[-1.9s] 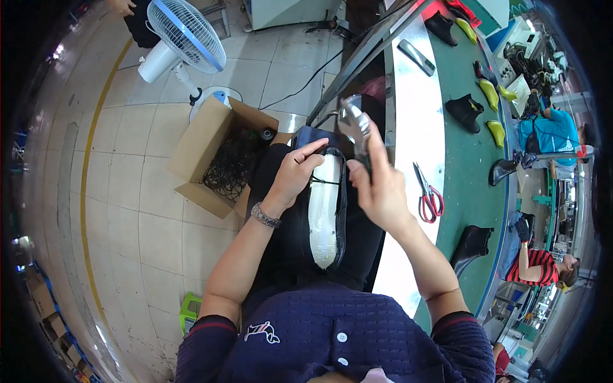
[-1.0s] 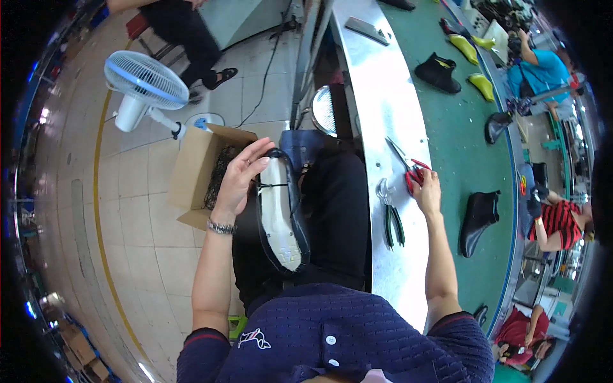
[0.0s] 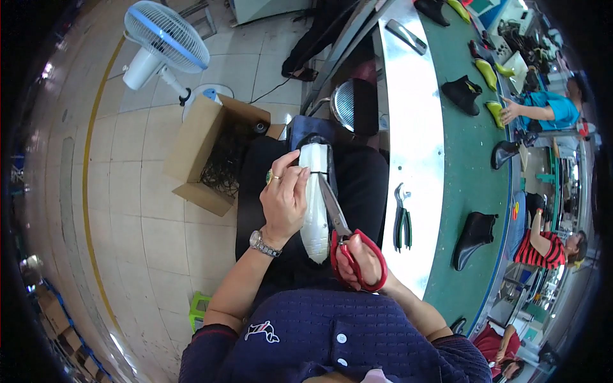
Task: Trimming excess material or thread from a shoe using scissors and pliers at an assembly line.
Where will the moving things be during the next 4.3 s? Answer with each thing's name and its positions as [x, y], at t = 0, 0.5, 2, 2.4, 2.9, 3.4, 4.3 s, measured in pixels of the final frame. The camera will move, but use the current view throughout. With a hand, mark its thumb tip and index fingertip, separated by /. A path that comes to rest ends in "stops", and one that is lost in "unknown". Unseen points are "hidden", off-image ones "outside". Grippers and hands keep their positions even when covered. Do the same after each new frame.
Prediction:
green-handled lasting pliers: [401, 214] [401, 214] [404, 208] [401, 169] [393, 179] [419, 143] [411, 136]
red-handled scissors: [345, 239] [343, 242] [430, 178] stops
black ankle boot with white insole: [315, 201] [328, 198] [359, 148] [358, 146] [357, 157] [356, 152] [356, 152]
left hand: [305, 170]/[303, 173] [306, 184]/[307, 182] [372, 137]/[362, 133] [373, 122]/[360, 118] [358, 177]/[367, 138] [361, 168]/[369, 141] [361, 166]/[368, 142]
right hand: [354, 234]/[348, 269] [331, 239]/[326, 264] [405, 213]/[401, 210] [399, 183]/[398, 153] [387, 188]/[390, 163] [405, 166]/[406, 134] [402, 156]/[409, 124]

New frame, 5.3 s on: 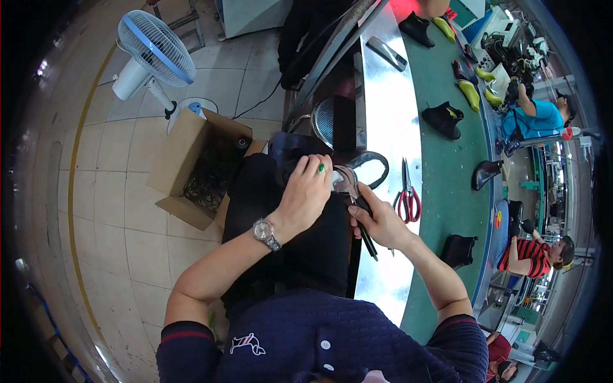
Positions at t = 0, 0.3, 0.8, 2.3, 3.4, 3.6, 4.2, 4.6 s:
green-handled lasting pliers: [356, 203] [352, 166] [347, 157] [303, 216] [274, 194] [283, 177] [276, 195] [273, 204]
black ankle boot with white insole: [335, 174] [336, 170] [336, 171] [265, 207] [286, 217] stops
left hand: [321, 188]/[326, 155] [316, 184]/[323, 159] [317, 188]/[321, 168] [249, 205]/[244, 206] [279, 203]/[276, 180] [280, 205]/[277, 179] [282, 211]/[275, 178] [263, 219]/[274, 198]
right hand: [351, 210]/[351, 185] [359, 187]/[363, 147] [349, 184]/[360, 142] [312, 245]/[305, 206] [308, 215]/[270, 180] [312, 192]/[278, 160] [299, 209]/[273, 173] [301, 224]/[273, 188]

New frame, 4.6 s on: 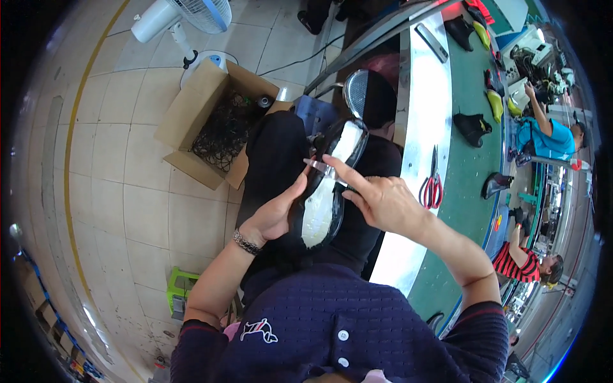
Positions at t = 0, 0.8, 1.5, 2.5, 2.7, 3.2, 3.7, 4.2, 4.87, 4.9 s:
green-handled lasting pliers: [329, 172] [315, 206] [312, 208] [334, 147] [344, 148] [407, 206] [405, 212] [412, 226] [422, 245] [422, 245]
black ankle boot with white insole: [329, 187] [335, 181] [335, 184] [318, 191] [320, 189] [340, 181] [351, 172] [416, 171] [441, 261] [441, 261]
left hand: [313, 187]/[319, 165] [324, 228]/[313, 163] [322, 237]/[316, 165] [342, 185]/[328, 152] [348, 188]/[333, 153] [338, 233]/[336, 155] [352, 234]/[349, 156] [411, 239]/[407, 179] [386, 370]/[415, 372] [389, 369]/[419, 370]
right hand: [352, 198]/[334, 156] [345, 222]/[316, 189] [350, 231]/[314, 196] [356, 174]/[341, 128] [360, 169]/[349, 128] [420, 200]/[403, 187] [384, 240]/[400, 211] [423, 221]/[416, 209] [452, 222]/[455, 219] [455, 208]/[457, 205]

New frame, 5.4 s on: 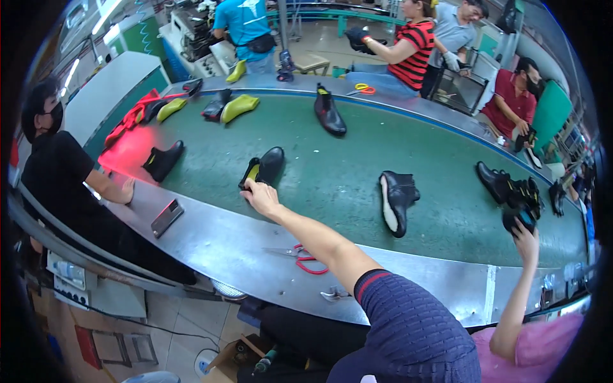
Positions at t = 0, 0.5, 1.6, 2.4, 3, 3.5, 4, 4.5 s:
green-handled lasting pliers: [339, 295] [339, 295] [339, 295] [339, 295] [354, 291] stops
black ankle boot on yellow last: [264, 169] [272, 231] [282, 378] [280, 379] outside hidden hidden hidden
left hand: outside outside [318, 381]/[269, 369] outside/[263, 378] outside/[253, 379] [289, 283]/[295, 282] [319, 245]/[322, 240] [240, 333]/[236, 317]
right hand: [242, 194]/[249, 187] [248, 204]/[261, 207] outside/[268, 376] [275, 378]/[259, 361] [339, 301]/[333, 284] [343, 308]/[334, 290] [335, 310]/[328, 292] [347, 302]/[333, 289]

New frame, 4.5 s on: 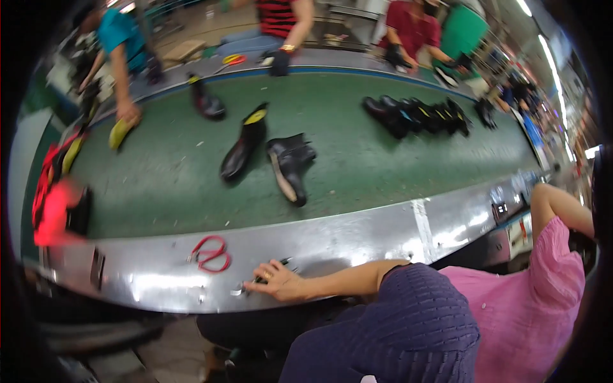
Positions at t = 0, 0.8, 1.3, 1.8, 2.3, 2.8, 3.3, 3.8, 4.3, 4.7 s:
green-handled lasting pliers: [261, 280] outside outside outside outside [208, 376] [246, 291] stops
red-handled scissors: [206, 255] [206, 255] [206, 255] [206, 255] [206, 255] [206, 255] [206, 256] [207, 284] outside outside
left hand: [189, 355]/[181, 341] outside/[203, 378] outside/[204, 379] outside/[205, 377] outside/[201, 376] outside outside outside outside outside
right hand: [267, 289]/[247, 282] outside/[215, 376] [236, 381]/[215, 374] outside [217, 382]/outside [226, 368]/[195, 367] [231, 276]/[221, 263] [222, 291]/[221, 289] outside outside

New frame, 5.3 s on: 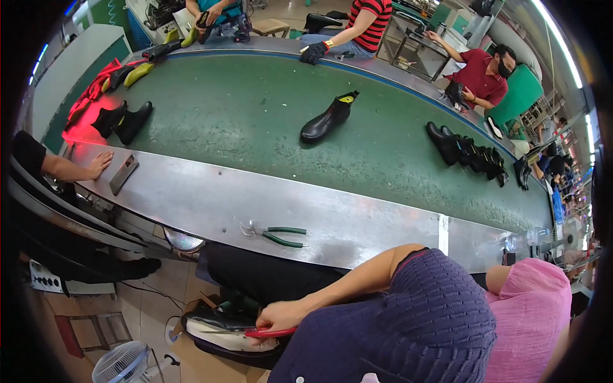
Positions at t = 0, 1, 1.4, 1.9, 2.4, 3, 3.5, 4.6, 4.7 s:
green-handled lasting pliers: [272, 234] [271, 232] [264, 231] [253, 240] [217, 253] [216, 265] [202, 256] [199, 267] [217, 267]
red-handled scissors: [254, 332] [275, 197] stops
black ankle boot on yellow last: [230, 328] [183, 285] [178, 283] [186, 284] [203, 287] [206, 287] [204, 292] [199, 286] [197, 287]
left hand: outside [176, 284]/[168, 276] [155, 279]/[157, 284] [170, 271]/[171, 271] [225, 285]/[181, 276] [227, 288]/[194, 277] [223, 285]/[194, 276] [214, 287]/[189, 282] [197, 294]/[184, 286]
right hand: [252, 340]/[271, 334] [240, 244]/[235, 224] [250, 244]/[245, 220] [246, 252]/[236, 239] [219, 268]/[199, 261] [238, 265]/[206, 257] [208, 264]/[182, 246] [213, 272]/[185, 256] [221, 280]/[200, 266]

